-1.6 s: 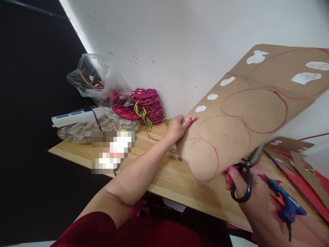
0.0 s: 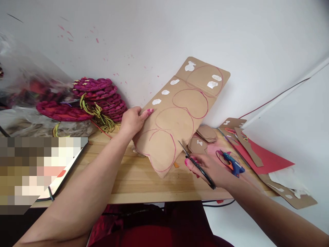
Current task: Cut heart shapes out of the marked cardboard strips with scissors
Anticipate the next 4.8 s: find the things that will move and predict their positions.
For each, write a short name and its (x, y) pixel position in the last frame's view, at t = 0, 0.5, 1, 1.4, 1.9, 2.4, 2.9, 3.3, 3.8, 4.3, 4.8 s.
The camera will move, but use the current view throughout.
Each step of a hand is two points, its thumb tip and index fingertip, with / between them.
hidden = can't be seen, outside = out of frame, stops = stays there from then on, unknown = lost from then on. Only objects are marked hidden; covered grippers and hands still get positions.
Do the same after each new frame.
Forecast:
cardboard strip with red heart outlines: (182, 110) (182, 111) (183, 110) (186, 111) (185, 110) (189, 113) (188, 113) (189, 113) (191, 114) stops
left hand: (152, 109)/(140, 118) (153, 110)/(140, 119) (153, 110)/(142, 119) (156, 111)/(145, 120) (156, 111)/(144, 120) (159, 114)/(148, 122) (159, 114)/(147, 122) (160, 114)/(148, 122) (162, 115)/(151, 123) (161, 115)/(149, 123) (163, 117)/(152, 124)
right hand: (184, 164)/(193, 169) (183, 167)/(193, 172) (184, 165)/(195, 172) (182, 163)/(196, 172) (181, 162)/(195, 169) (183, 162)/(196, 171) (181, 162)/(195, 172) (180, 163)/(196, 173) (182, 163)/(197, 172) (183, 163)/(195, 172) (184, 166)/(199, 179)

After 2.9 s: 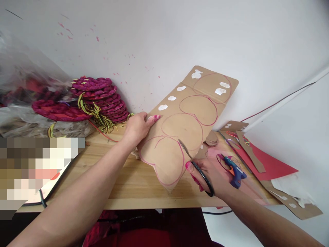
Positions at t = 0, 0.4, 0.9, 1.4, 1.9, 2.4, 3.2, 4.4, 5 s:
cardboard strip with red heart outlines: (189, 115) (190, 115) (192, 117) (192, 116) (194, 118) (195, 121) hidden (154, 95) (159, 97)
black-handled scissors: (194, 164) (195, 164) (198, 167) (197, 165) (198, 168) (199, 169) (208, 165) (190, 167) (188, 167)
left hand: (159, 116)/(146, 124) (160, 116)/(148, 124) (162, 117)/(151, 125) (161, 117)/(148, 125) (163, 119)/(152, 126) (165, 121)/(155, 128) unknown
right hand: (181, 167)/(195, 178) (180, 168)/(196, 179) (182, 168)/(198, 178) (183, 169)/(195, 178) (184, 171)/(199, 185) (184, 170)/(200, 184) (202, 175)/(211, 168) (179, 170)/(191, 175) (175, 171)/(190, 176)

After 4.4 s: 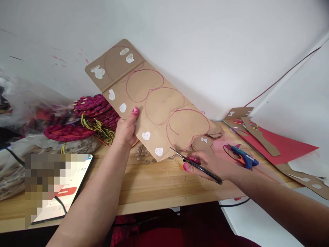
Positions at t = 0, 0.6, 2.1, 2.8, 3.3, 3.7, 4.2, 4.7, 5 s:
cardboard strip with red heart outlines: (145, 100) (151, 102) (151, 104) (154, 108) (158, 100) (159, 107) (159, 102) stops
black-handled scissors: (193, 163) (191, 163) (193, 158) (196, 157) (199, 155) (203, 157) stops
left hand: (138, 107)/(136, 104) (144, 109)/(141, 107) (151, 112)/(149, 112) (155, 115)/(152, 112) (171, 130)/(167, 127) (172, 127)/(168, 128) (176, 130)/(170, 130) (175, 130)/(170, 130) (178, 133)/(173, 132)
right hand: (182, 168)/(195, 171) (178, 170)/(195, 172) (182, 152)/(192, 170) (187, 146)/(197, 169) (191, 143)/(199, 168) (193, 157)/(200, 172) (187, 164)/(198, 173) unknown

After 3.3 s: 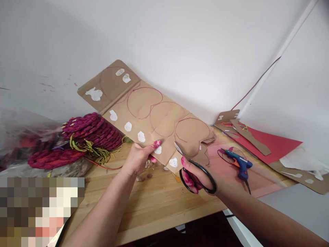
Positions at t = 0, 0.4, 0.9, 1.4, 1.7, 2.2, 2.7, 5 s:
cardboard strip with red heart outlines: (147, 115) (148, 122) (147, 118) (146, 116) (146, 116) (149, 118) (150, 119) hidden
black-handled scissors: (191, 167) (194, 169) (194, 170) (195, 169) (195, 168) (197, 170) (197, 171) (181, 174)
left hand: (162, 143)/(159, 140) (162, 141)/(159, 141) (166, 144)/(161, 143) (165, 144)/(161, 143) (168, 146)/(164, 145) stops
right hand: (181, 155)/(192, 180) (183, 171)/(194, 184) (180, 178)/(192, 185) unknown

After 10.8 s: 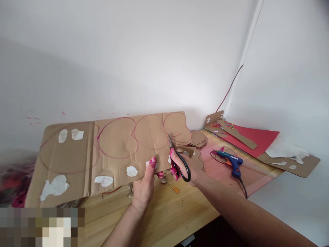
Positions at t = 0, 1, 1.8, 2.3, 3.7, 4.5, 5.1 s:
cardboard strip with red heart outlines: (123, 150) (124, 150) (125, 150) (124, 149) (124, 145) (125, 141) (133, 142)
black-handled scissors: (176, 158) (178, 156) (179, 156) (180, 157) (180, 160) (214, 175) (196, 174)
left hand: (153, 159)/(152, 157) (155, 160)/(155, 155) (155, 161)/(157, 158) (156, 161)/(154, 157) (152, 159)/(146, 152) (140, 151)/(129, 144) (146, 152)/(138, 146)
right hand: (168, 150)/(175, 168) (168, 153)/(176, 165) (169, 152)/(178, 165) (170, 153)/(179, 166) (172, 154)/(178, 172) (203, 176)/(216, 186) (183, 172)/(196, 182)

